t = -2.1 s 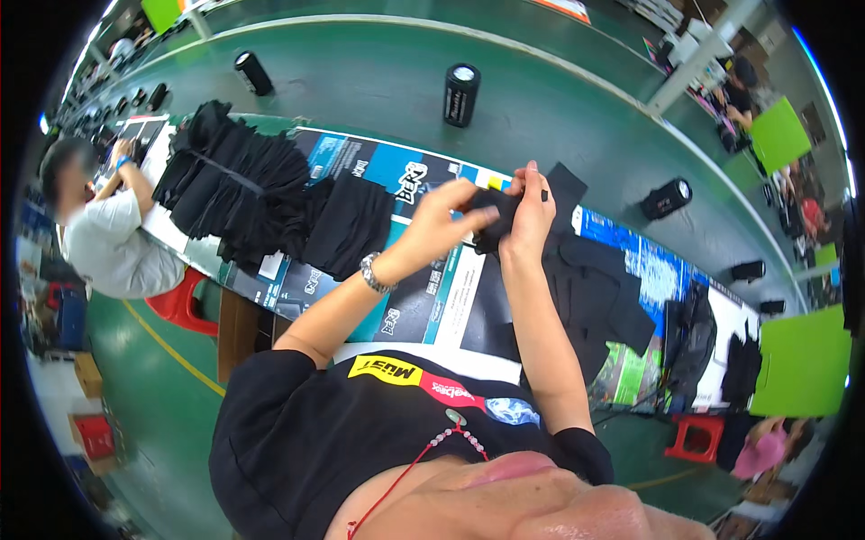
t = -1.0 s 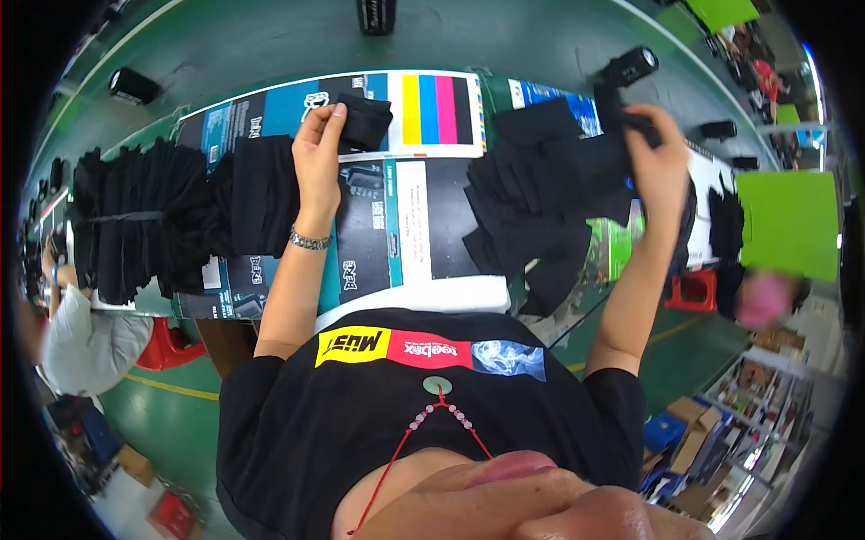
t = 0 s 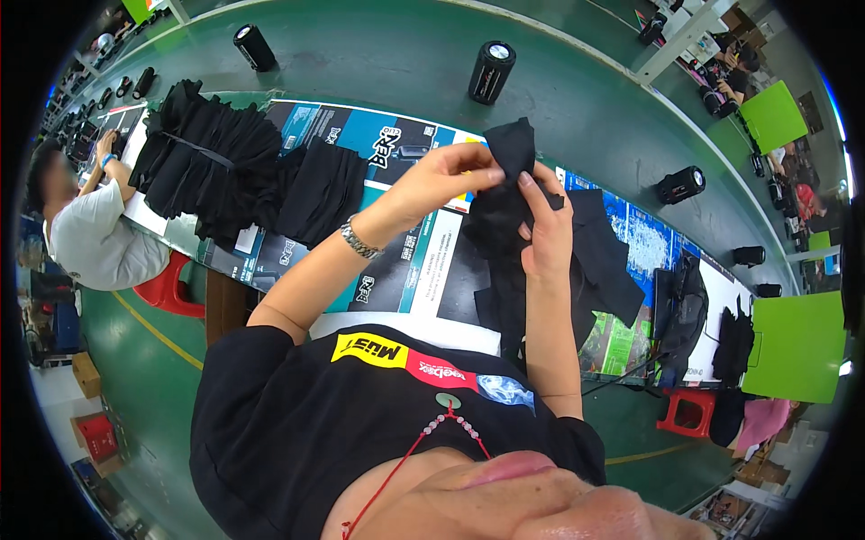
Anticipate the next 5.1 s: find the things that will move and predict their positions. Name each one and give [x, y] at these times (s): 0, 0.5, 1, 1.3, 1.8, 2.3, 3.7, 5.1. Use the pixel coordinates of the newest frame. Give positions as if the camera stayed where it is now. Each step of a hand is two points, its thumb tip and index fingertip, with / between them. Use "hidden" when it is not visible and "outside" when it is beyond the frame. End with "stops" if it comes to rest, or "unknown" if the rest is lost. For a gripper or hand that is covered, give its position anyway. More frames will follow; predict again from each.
black fabric sleeve: [507, 169] [439, 206] [486, 196] [514, 128] [531, 74] [494, 69] [504, 101] [547, 80]
black fabric sleeve: [551, 202] [528, 228] [561, 209] [567, 147] [547, 125] [526, 130] hidden hidden
black cylindrical speaker: [492, 72] [492, 72] [492, 72] [492, 72] [492, 72] [492, 72] [513, 84] [551, 73]
left hand: [493, 166]/[501, 163] [493, 163]/[494, 160] [499, 174]/[512, 184] [516, 110]/[522, 116] [530, 57]/[531, 61] [496, 58]/[493, 64] [491, 74]/[485, 80] [564, 75]/[563, 76]
right hand: [523, 177]/[523, 163] [531, 188]/[516, 179] [541, 174]/[536, 167] [549, 130]/[548, 124] [562, 65]/[561, 66] [527, 70]/[526, 80] [522, 119]/[521, 117] [538, 105]/[570, 89]

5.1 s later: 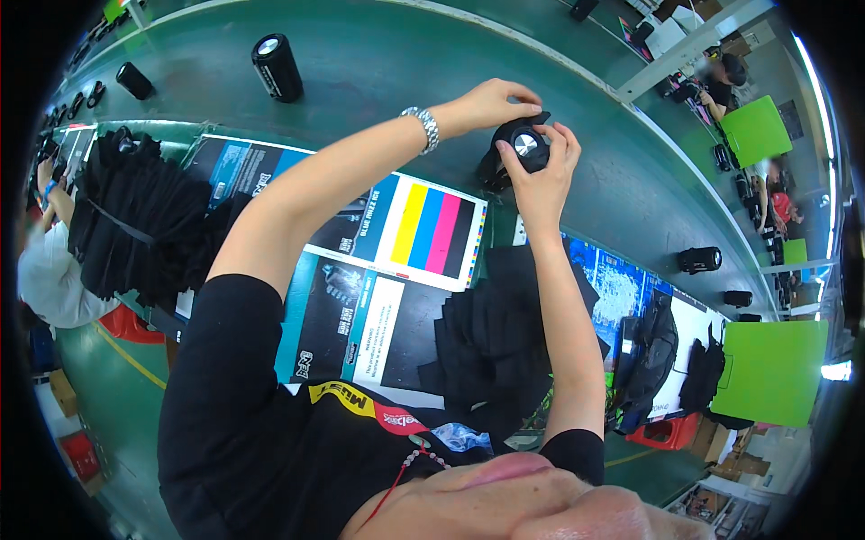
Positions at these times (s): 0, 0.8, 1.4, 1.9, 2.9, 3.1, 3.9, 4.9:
black fabric sleeve: [511, 148] [587, 186] [575, 200] [586, 225] stops
black fabric sleeve: hidden [576, 236] [580, 174] [615, 223] [383, 213] [344, 235] [404, 97] [441, 98]
black cylindrical speaker: [516, 153] [564, 189] [581, 195] [590, 223] stops
left hand: [538, 107]/[536, 105] [566, 124]/[556, 116] [572, 139]/[575, 159] [510, 117]/[511, 126] [311, 192]/[334, 163] [318, 208]/[348, 200] [374, 71]/[381, 69] [431, 64]/[439, 72]
right hand: [503, 145]/[544, 126] [549, 186]/[561, 171] [575, 156]/[561, 162] [666, 199]/[643, 189] [393, 202]/[391, 212] [350, 217]/[342, 228] [426, 82]/[421, 77] [464, 88]/[455, 89]

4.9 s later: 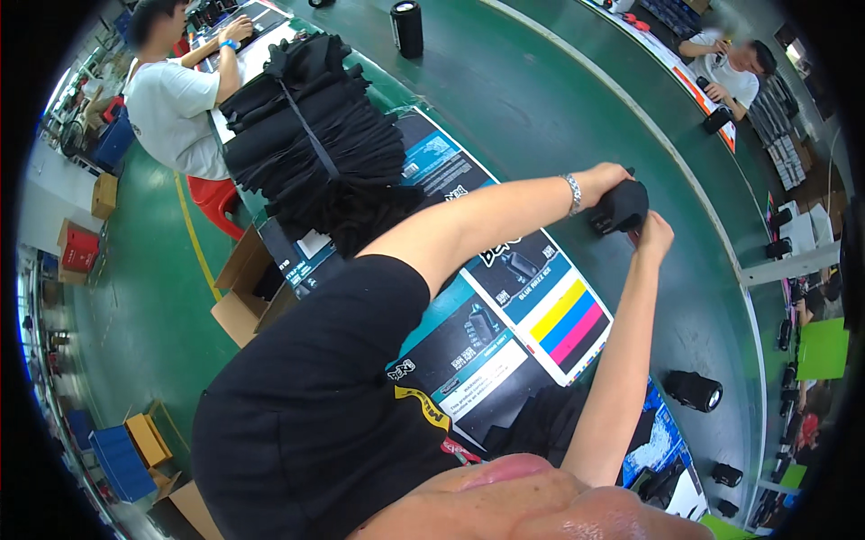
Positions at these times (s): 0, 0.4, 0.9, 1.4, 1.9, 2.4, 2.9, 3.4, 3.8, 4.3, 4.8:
black fabric sleeve: [622, 205] [616, 213] [625, 225] [621, 233] [633, 233] [641, 234] [638, 236] [665, 250] [656, 270] [668, 315] [668, 315]
black fabric sleeve: hidden hidden hidden hidden hidden hidden hidden hidden hidden [609, 379] [646, 360]
black cylindrical speaker: [608, 216] [622, 208] [631, 221] [624, 232] [637, 234] [645, 237] [637, 242] [650, 259] [656, 270] [671, 315] [671, 315]
left hand: [633, 175]/[635, 184] [612, 186]/[607, 178] [666, 203]/[647, 198] [637, 161]/[650, 192] [640, 148]/[679, 215] [587, 157]/[598, 173] [669, 222]/[656, 222] [681, 214]/[682, 206] [671, 212]/[678, 241] [649, 207]/[650, 210] [581, 302]/[587, 299]
right hand: [644, 208]/[637, 204] [635, 223]/[630, 224] [633, 238]/[628, 237] [656, 252]/[630, 242] [665, 252]/[641, 231] [644, 230]/[672, 225] [655, 234]/[650, 232] [707, 277]/[682, 242] [696, 239]/[668, 226] [700, 292]/[688, 289] [651, 361]/[650, 358]

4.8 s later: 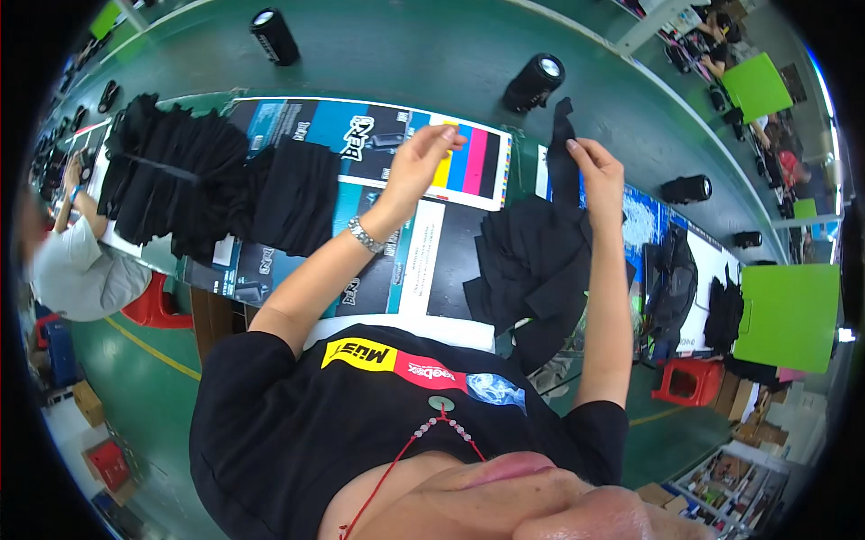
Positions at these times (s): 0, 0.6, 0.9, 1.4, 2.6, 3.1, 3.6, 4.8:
black fabric sleeve: [562, 151] [449, 173] [445, 187] [427, 187] [436, 188] [459, 182] [456, 218] [400, 266]
left hand: [451, 133]/[461, 131] [444, 162]/[437, 166] [450, 183]/[442, 183] [415, 150]/[422, 154] [425, 165]/[440, 164] [416, 165]/[428, 159] [430, 153]/[441, 177] [350, 286]/[350, 279]
right hand: [563, 146]/[562, 145] [460, 154]/[460, 154] [459, 165]/[458, 161] [454, 172]/[455, 170] [449, 189]/[443, 201] [488, 161]/[473, 161] [488, 215]/[504, 227] [391, 222]/[411, 231]

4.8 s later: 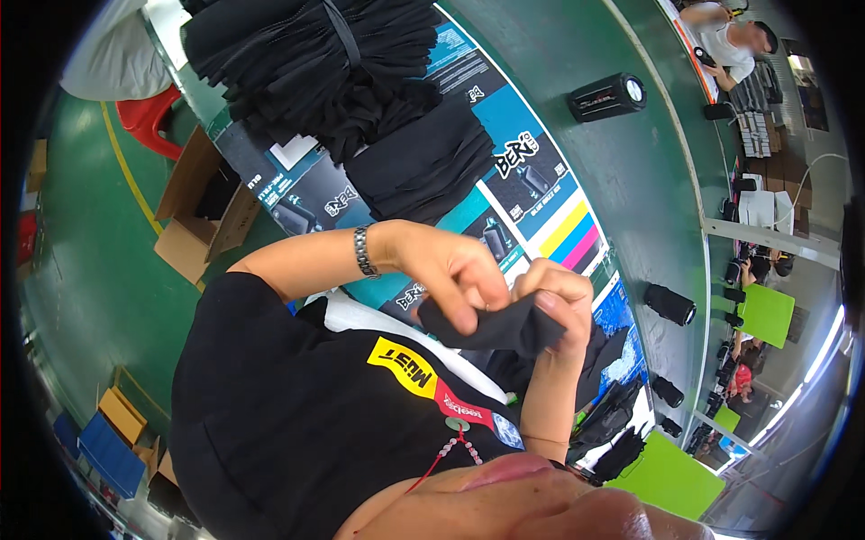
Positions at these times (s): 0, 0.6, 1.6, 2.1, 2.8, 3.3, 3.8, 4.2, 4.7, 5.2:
black fabric sleeve: [497, 325] [510, 324] [552, 330] [600, 219] [654, 157] [658, 164] [640, 181] [647, 186] [635, 197] [626, 204]
black cylindrical speaker: [607, 97] [607, 97] [607, 97] [607, 97] [607, 97] [607, 97] [607, 97] [688, 241] [675, 234] [669, 237]
left hand: [465, 333]/[456, 315] [466, 330]/[471, 322] [565, 313]/[563, 304] [610, 201]/[608, 202] [655, 131]/[651, 136] [656, 141]/[653, 148] [649, 152]/[636, 157] [665, 169]/[662, 181] [640, 176]/[626, 173] [630, 172]/[630, 171]
right hand: [538, 301]/[538, 313] [581, 314]/[557, 314] [618, 303]/[572, 302] [637, 219]/[638, 208] [672, 171]/[668, 164] [674, 176]/[668, 175] [651, 190]/[645, 189] [655, 206]/[646, 205] [650, 223]/[643, 222] [629, 227]/[628, 228]

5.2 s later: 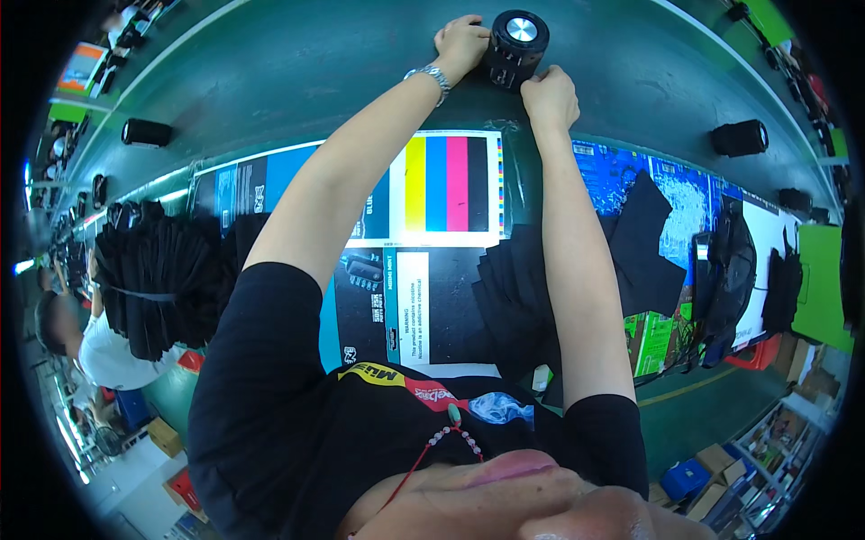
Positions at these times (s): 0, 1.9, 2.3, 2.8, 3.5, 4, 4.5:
black fabric sleeve: [512, 59] [509, 79] [511, 75] [557, 85] [534, 82] [550, 97] [577, 97]
black cylindrical speaker: [515, 51] [519, 90] [519, 82] [565, 104] [537, 81] [554, 93] [581, 93]
left hand: [482, 33]/[485, 30] [389, 29]/[430, 39] [480, 29]/[471, 33] [524, 34]/[511, 29] [480, 35]/[511, 43] [486, 47]/[506, 61] [354, 168]/[386, 163]
right hand: [533, 77]/[540, 76] [453, 68]/[507, 16] [455, 75]/[531, 23] [485, 57]/[510, 26] [552, 47]/[528, 45] [570, 62]/[558, 64] [646, 187]/[673, 189]

